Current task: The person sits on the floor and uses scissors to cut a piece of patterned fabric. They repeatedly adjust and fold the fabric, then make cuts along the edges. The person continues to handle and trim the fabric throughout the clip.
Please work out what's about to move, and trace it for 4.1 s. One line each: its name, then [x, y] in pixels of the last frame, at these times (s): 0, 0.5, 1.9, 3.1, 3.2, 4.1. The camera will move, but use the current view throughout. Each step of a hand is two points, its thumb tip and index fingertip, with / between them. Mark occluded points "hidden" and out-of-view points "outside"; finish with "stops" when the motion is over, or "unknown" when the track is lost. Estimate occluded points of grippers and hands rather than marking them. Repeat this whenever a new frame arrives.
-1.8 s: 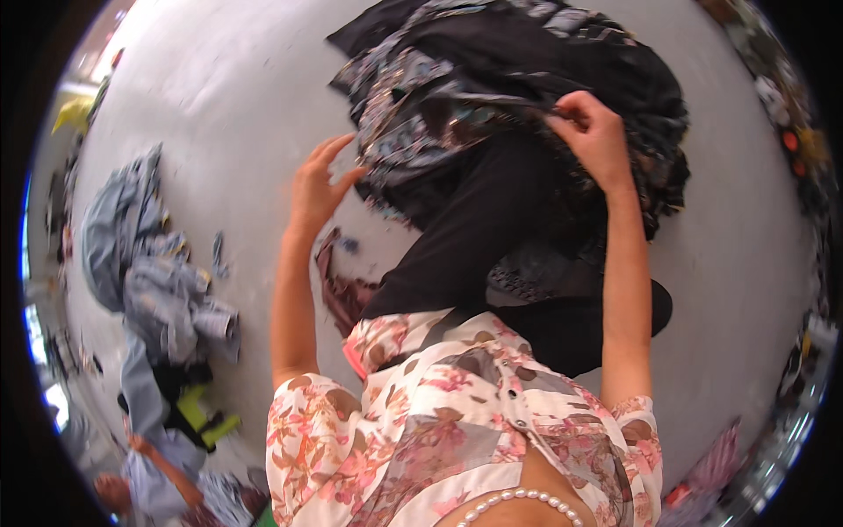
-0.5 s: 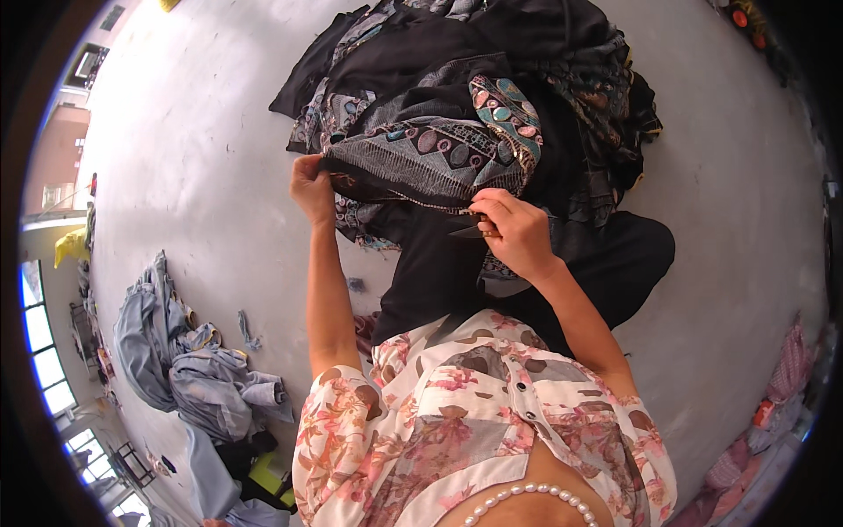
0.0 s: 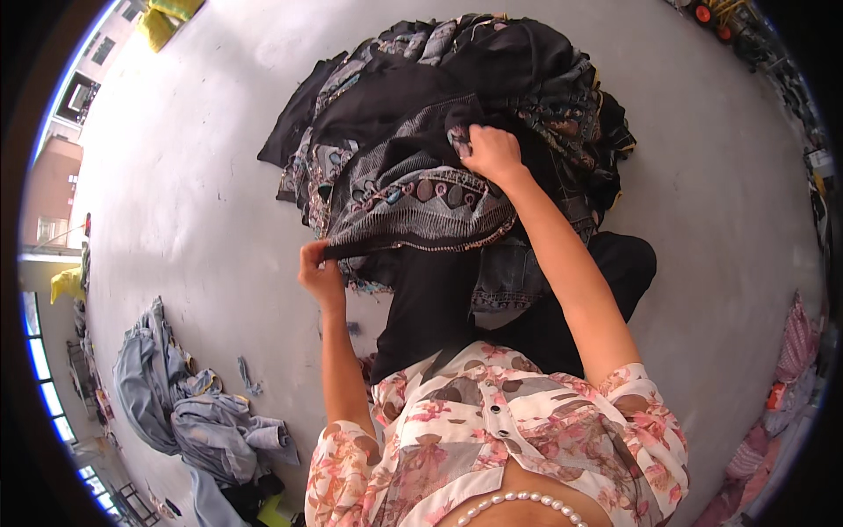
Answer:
black and grey patterned garment: [415, 191] [418, 190] [446, 205] [419, 193] [417, 198] [402, 197]
small thread scissors: [508, 245] [561, 218] [571, 205] [549, 212] [544, 206] [610, 280]
left hand: [327, 254]/[324, 244] [252, 234]/[244, 231] [461, 282]/[476, 270] [502, 235]/[510, 235] [522, 253]/[526, 253] [498, 242]/[523, 197]
right hand: [464, 151]/[472, 139] [536, 216]/[525, 221] [559, 205]/[558, 209] [525, 220]/[543, 198] [517, 220]/[537, 197] [564, 309]/[573, 290]

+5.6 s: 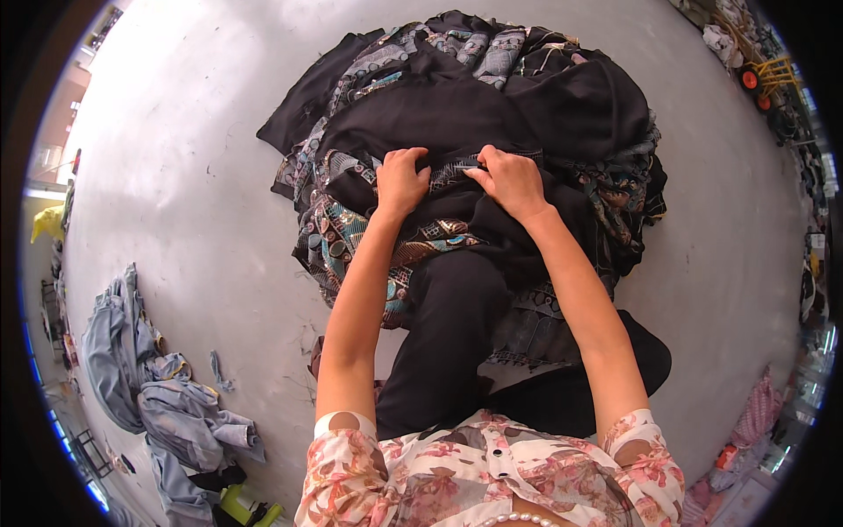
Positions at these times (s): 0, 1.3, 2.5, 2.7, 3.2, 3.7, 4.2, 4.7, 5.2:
black and grey patterned garment: [441, 178] [455, 181] [480, 168] [490, 182] [480, 208] [453, 291] [442, 286] [442, 272] [451, 273]
small thread scissors: hidden hidden [526, 140] [562, 134] [630, 177] [575, 328] [588, 273] [542, 340] [519, 332]
left hand: [426, 169]/[423, 151] [449, 145]/[439, 148] [498, 157]/[497, 142] [496, 169]/[502, 151] [519, 256]/[520, 257] [504, 328]/[517, 328] [479, 304]/[492, 304] [452, 303]/[463, 312] [465, 315]/[475, 319]
right hand: [468, 172]/[486, 163] [532, 151]/[536, 153] [519, 146]/[529, 149] [550, 136]/[551, 149] [596, 177]/[598, 198] [544, 341]/[554, 343] [549, 281]/[551, 288] [544, 351]/[554, 339] [524, 341]/[537, 336]

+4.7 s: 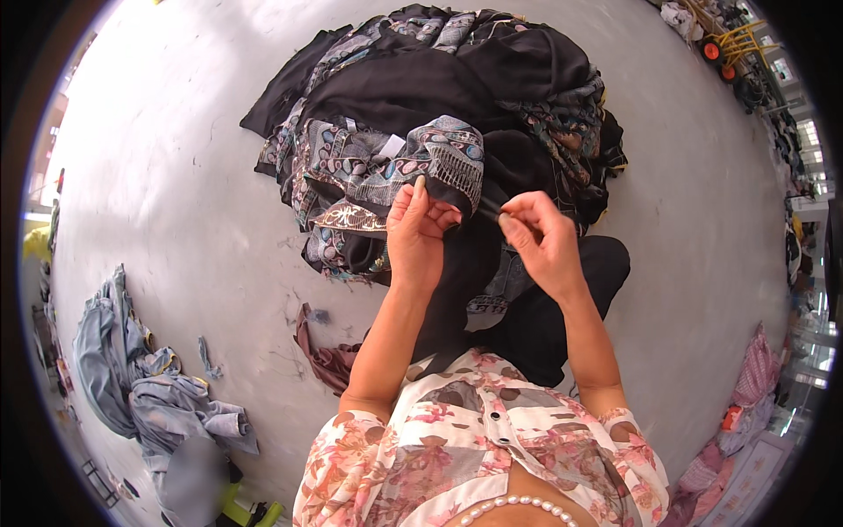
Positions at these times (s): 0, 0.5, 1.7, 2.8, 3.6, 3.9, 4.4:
black and grey patterned garment: [402, 158] [408, 157] [410, 157] [399, 146] [403, 144] [421, 145] [419, 129]
small thread scissors: [498, 212] [476, 208] [482, 207] [510, 167] [533, 197] [530, 186] [540, 179]
left hand: [413, 185]/[423, 192] [425, 193]/[434, 197] [435, 195]/[444, 211] [493, 191]/[496, 175] [470, 163]/[471, 170] [506, 207]/[512, 202] [487, 167]/[488, 167]
right hand: [501, 219]/[510, 213] [481, 213]/[494, 213] [473, 219]/[494, 206] [492, 170]/[511, 169] [539, 195]/[541, 203] [537, 187]/[545, 185] [540, 185]/[548, 185]

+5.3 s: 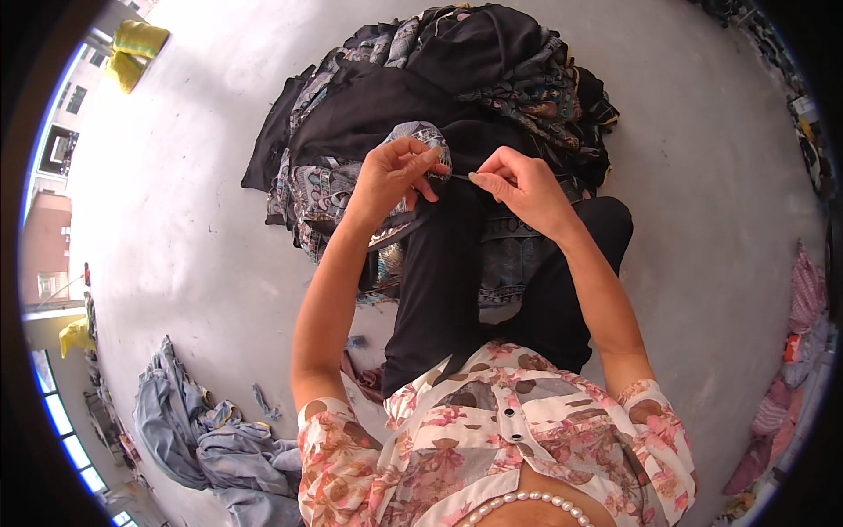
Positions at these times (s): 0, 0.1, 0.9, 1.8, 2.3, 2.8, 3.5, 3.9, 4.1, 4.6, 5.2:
black and grey patterned garment: [362, 152] [361, 150] [368, 190] [363, 180] [353, 179] [360, 190] [344, 204] [373, 191] [368, 189] [342, 197] [336, 206]
small thread scissors: [464, 178] [453, 179] hidden [456, 193] hidden hidden [522, 155] [461, 165] [389, 194] [379, 206] [361, 217]
left hand: [432, 150]/[434, 160] [434, 148]/[434, 160] [312, 322]/[301, 320] [414, 187]/[418, 185] [418, 175]/[422, 172] [336, 182]/[343, 182] [468, 213]/[430, 176] [354, 230]/[364, 234] [353, 216]/[361, 218] [333, 227]/[341, 226] [331, 235]/[341, 231]
right hand: [472, 179]/[488, 181] [463, 178]/[477, 181] [480, 190]/[490, 168] [455, 200]/[464, 192] [442, 179]/[458, 166] [455, 165]/[468, 154] [522, 152]/[524, 156] [466, 179]/[470, 166] [391, 205]/[395, 193] [372, 212]/[382, 197] [363, 221]/[370, 206]

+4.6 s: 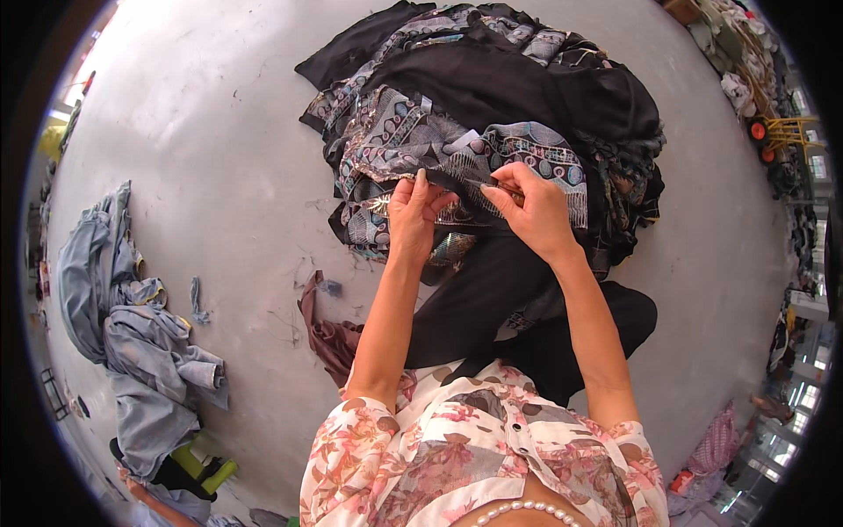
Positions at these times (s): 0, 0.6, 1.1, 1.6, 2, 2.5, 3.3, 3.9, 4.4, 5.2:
small thread scissors: [494, 187] [466, 184] [463, 184] [459, 190] [469, 190] [471, 186] [483, 192] [466, 191] stops
left hand: [419, 172]/[427, 176] [412, 179]/[424, 181] [424, 179]/[436, 186] [428, 182]/[443, 188] [442, 197]/[443, 207] [454, 201]/[450, 207] [454, 209]/[460, 201] [433, 195]/[454, 201] [441, 193]/[457, 201] [451, 201]/[463, 206]
right hand: [486, 189]/[501, 181] [466, 189]/[481, 180] [468, 189]/[480, 181] [464, 192]/[479, 183] [472, 195]/[490, 186] [473, 189]/[491, 185] [475, 197]/[492, 189] [468, 196]/[485, 188] [458, 194]/[477, 185] [456, 192]/[473, 188]

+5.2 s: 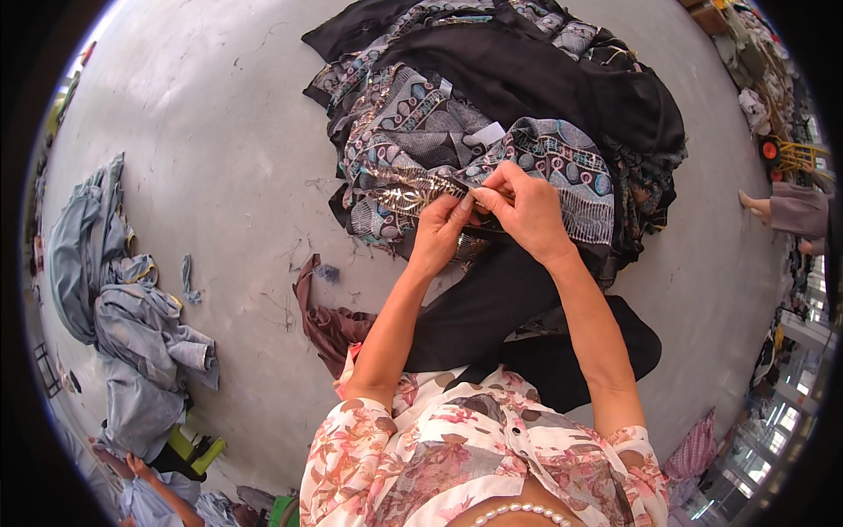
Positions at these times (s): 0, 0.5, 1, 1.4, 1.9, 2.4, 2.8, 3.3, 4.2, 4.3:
black and grey patterned garment: [468, 152] [469, 152] [463, 150] [497, 144] [480, 132] [468, 131] [495, 142] [516, 130] [525, 130] [515, 122]
small thread scissors: [482, 192] hidden hidden hidden [504, 163] [513, 161] [593, 215] [662, 257] stops
left hand: [468, 200]/[480, 205] [470, 205]/[473, 207] [471, 209]/[465, 215] [451, 198]/[448, 209] [430, 175]/[433, 192] [399, 171]/[404, 173] [391, 160]/[402, 158] [470, 152]/[475, 140] [552, 188]/[562, 163] [545, 169]/[549, 157]
right hand: [476, 192]/[495, 190] [480, 195]/[497, 193] [474, 195]/[492, 194] [454, 186]/[469, 181] [487, 164]/[499, 156] [502, 169]/[511, 155] [586, 221]/[591, 206] [666, 254]/[661, 254] [668, 253]/[656, 250] [668, 251]/[657, 248]

